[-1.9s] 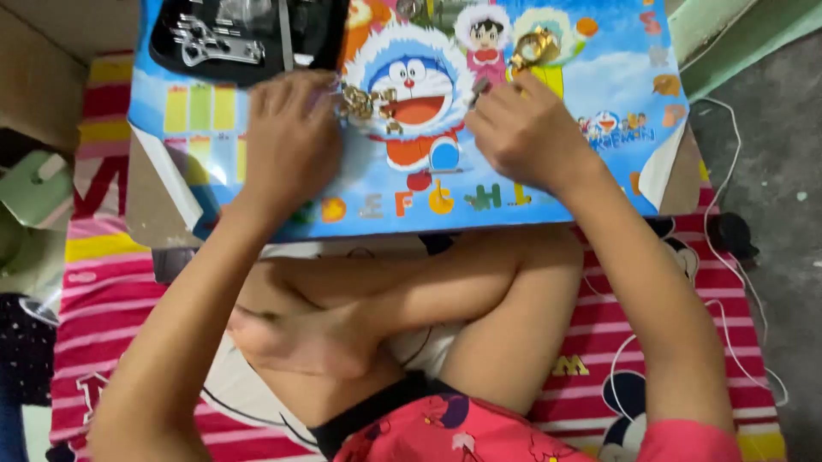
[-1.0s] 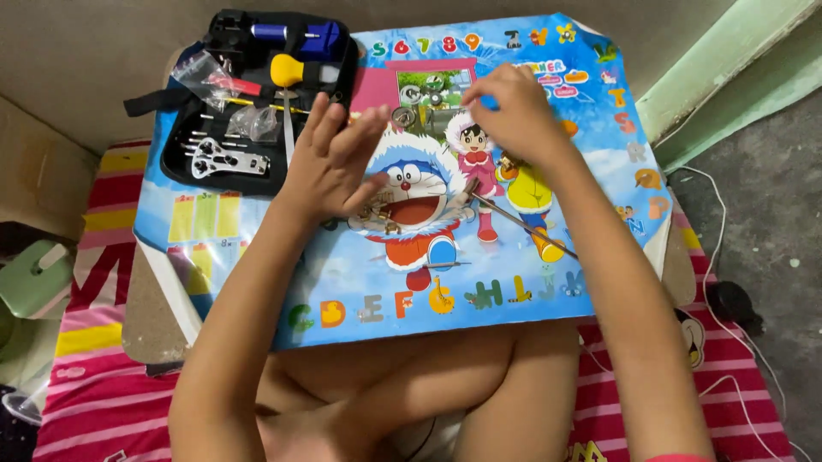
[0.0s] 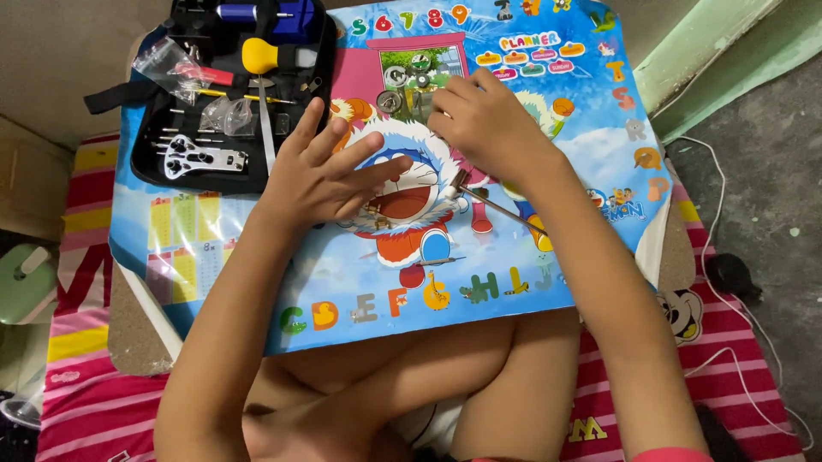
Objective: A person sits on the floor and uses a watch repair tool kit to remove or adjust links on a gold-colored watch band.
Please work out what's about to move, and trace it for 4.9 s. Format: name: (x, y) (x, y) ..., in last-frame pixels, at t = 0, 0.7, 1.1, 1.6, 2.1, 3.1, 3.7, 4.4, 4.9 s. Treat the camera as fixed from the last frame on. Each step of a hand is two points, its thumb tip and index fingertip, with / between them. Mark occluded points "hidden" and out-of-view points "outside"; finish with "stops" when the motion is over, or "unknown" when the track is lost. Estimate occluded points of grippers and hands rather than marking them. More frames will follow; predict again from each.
left hand: (377, 185)/(408, 162) (379, 174)/(404, 147) (378, 170)/(406, 146) (354, 141)/(361, 154) (367, 171)/(375, 160) (372, 191)/(373, 180) (386, 213)/(383, 182) (377, 208)/(386, 177) (338, 180)/(369, 156)
right hand: (454, 110)/(446, 124) (454, 117)/(443, 128) (437, 131)/(425, 144) (422, 145)/(422, 146) (421, 143)/(419, 148) (414, 164)/(416, 151) (453, 125)/(458, 129) (488, 193)/(491, 179) (439, 191)/(445, 178)

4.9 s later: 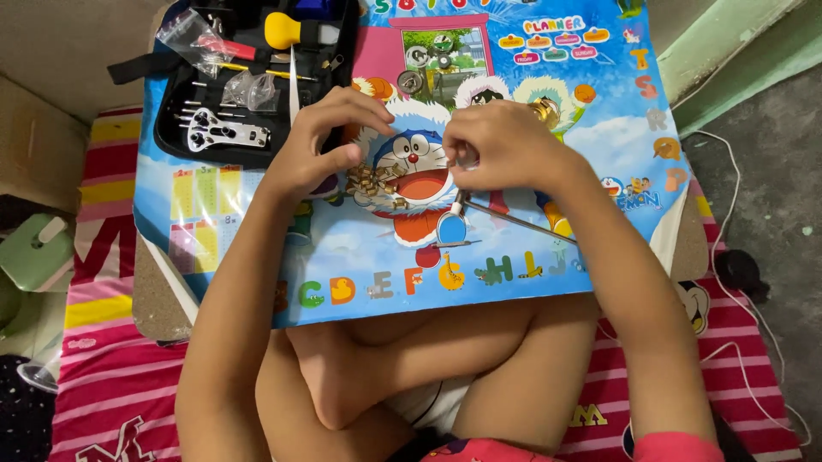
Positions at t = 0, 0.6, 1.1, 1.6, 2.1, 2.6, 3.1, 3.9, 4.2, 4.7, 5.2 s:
gold watch case: (543, 112) (543, 112) (543, 112) (543, 112) (543, 112) (526, 123) (519, 124) (439, 146) (438, 145) (425, 143) (424, 146)
steel tweezers: (293, 90) (293, 90) (293, 90) (304, 105) (313, 108) stops
left hand: (362, 155)/(391, 133) (367, 145)/(390, 137) (378, 152)/(389, 135) (388, 162)/(389, 145) (391, 155)/(391, 144) (382, 146)/(389, 143) (383, 146)/(390, 143) (427, 163)/(432, 154) (425, 160)/(427, 164) (416, 154)/(412, 168) (409, 144)/(428, 148)
right hand: (457, 173)/(463, 161) (398, 180)/(390, 175) (436, 122)/(416, 107) (442, 212)/(461, 185) (451, 196)/(457, 184) (516, 137)/(507, 118) (500, 144)/(496, 129) (458, 140)/(433, 118) (457, 138)/(436, 116) (454, 140)/(439, 118) (445, 140)/(419, 132)

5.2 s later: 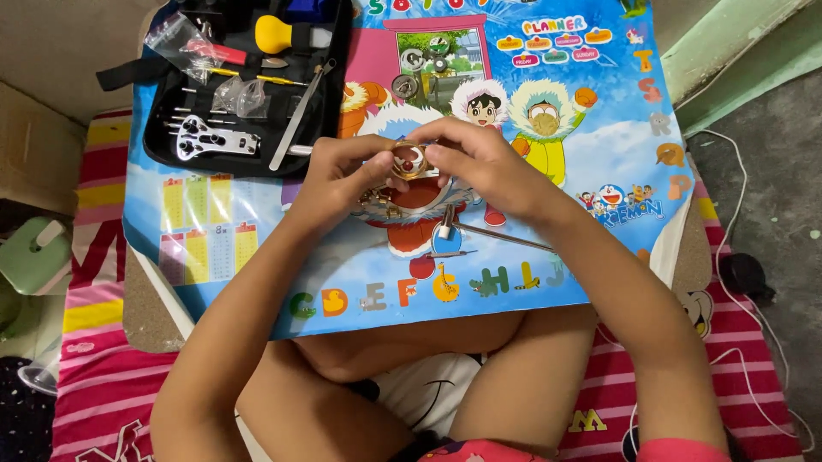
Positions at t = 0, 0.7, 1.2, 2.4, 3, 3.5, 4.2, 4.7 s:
gold watch case: (408, 160) (404, 161) (412, 158) (421, 158) (399, 137) (412, 163) (418, 175) (407, 175)
left hand: (395, 155)/(416, 159) (354, 146)/(406, 167) (352, 154)/(414, 174) (406, 181)/(423, 168) (377, 139)/(380, 130) (402, 163)/(408, 159) (401, 161)/(401, 160) (391, 164)/(391, 166)
right hand: (431, 152)/(407, 142) (428, 139)/(419, 139) (435, 129)/(424, 132) (439, 126)/(427, 128) (418, 140)/(420, 128) (416, 170)/(405, 148) (423, 163)/(427, 185) (417, 173)/(430, 185)

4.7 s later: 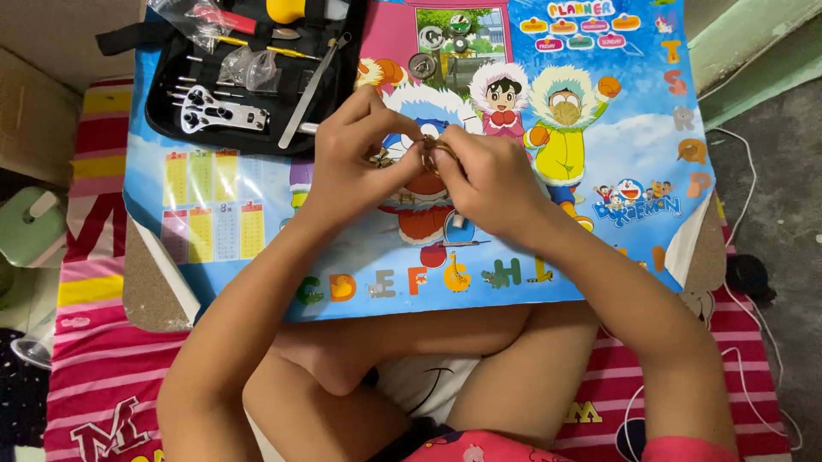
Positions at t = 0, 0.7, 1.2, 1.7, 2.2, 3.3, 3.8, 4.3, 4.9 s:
gold watch case: (433, 153) (429, 149) (414, 139) (426, 149) (440, 151) (437, 160) (433, 163) (386, 111) (372, 90)
left hand: (416, 141)/(416, 143) (440, 163)/(439, 145) (411, 111)/(419, 120) (425, 132)/(426, 150) (432, 148)/(434, 147) (440, 145)/(435, 148) (433, 147)/(434, 149) (380, 100)/(393, 101) (352, 81)/(352, 86)
right hand: (439, 153)/(452, 166) (427, 153)/(425, 175) (427, 148)/(419, 145) (427, 139)/(427, 129) (447, 150)/(444, 150) (452, 149)/(451, 152) (445, 153)/(444, 158) (441, 151)/(438, 138) (376, 271)/(368, 240)

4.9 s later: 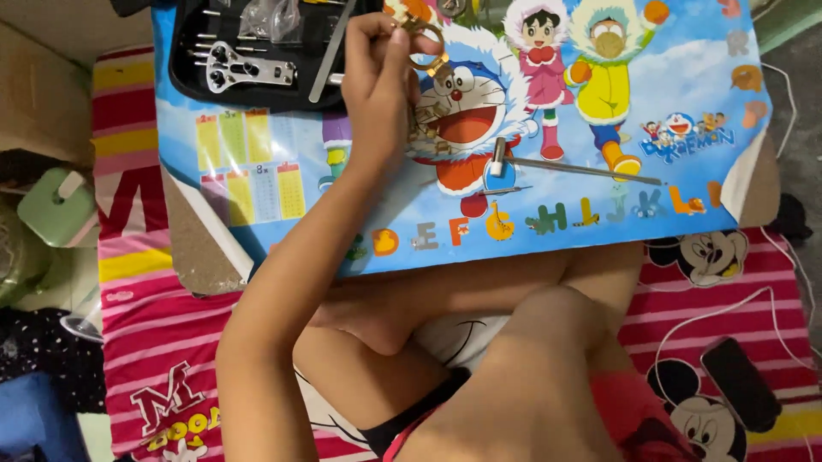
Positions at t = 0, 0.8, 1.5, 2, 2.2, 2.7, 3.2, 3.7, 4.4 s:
gold watch case: (421, 42) (464, 62) (444, 54) (447, 74) (461, 89) (448, 85) (445, 95) stops
thin metal pin punch: (502, 190) (502, 190) (502, 190) (502, 190) (497, 197) (503, 43) (477, 79) (473, 77) hidden
left hand: (401, 33)/(399, 40) (453, 56)/(447, 66) (460, 54)/(460, 43) (460, 59)/(459, 58) (477, 75)/(481, 65) (455, 70)/(458, 93) stops
right hand: (454, 235)/(445, 204) (472, 65)/(462, 53) (524, 160)/(533, 125) (514, 195)/(513, 183) (513, 177)/(504, 182) (509, 28)/(484, 39) (484, 77)/(486, 77) (480, 84)/(476, 78) (477, 92)/(475, 84)

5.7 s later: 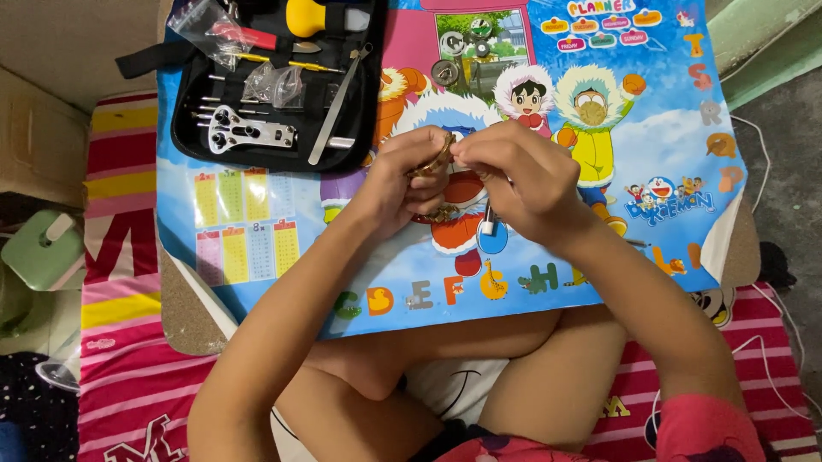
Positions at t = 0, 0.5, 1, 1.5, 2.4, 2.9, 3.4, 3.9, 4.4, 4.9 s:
left hand: (440, 142)/(448, 156) (441, 137)/(445, 164) (433, 119)/(439, 179) (425, 117)/(438, 182) (431, 122)/(435, 176) (430, 120)/(436, 176) (429, 119)/(435, 176) (429, 117)/(433, 175) (433, 121)/(432, 179) (427, 115)/(439, 179)
right hand: (462, 161)/(457, 159) (463, 156)/(462, 155) (461, 159)/(459, 159) (479, 147)/(480, 149) (465, 160)/(470, 159) (468, 159)/(472, 157) (467, 158)/(469, 157) (472, 154)/(474, 152) (464, 153)/(466, 151) (459, 149)/(460, 150)

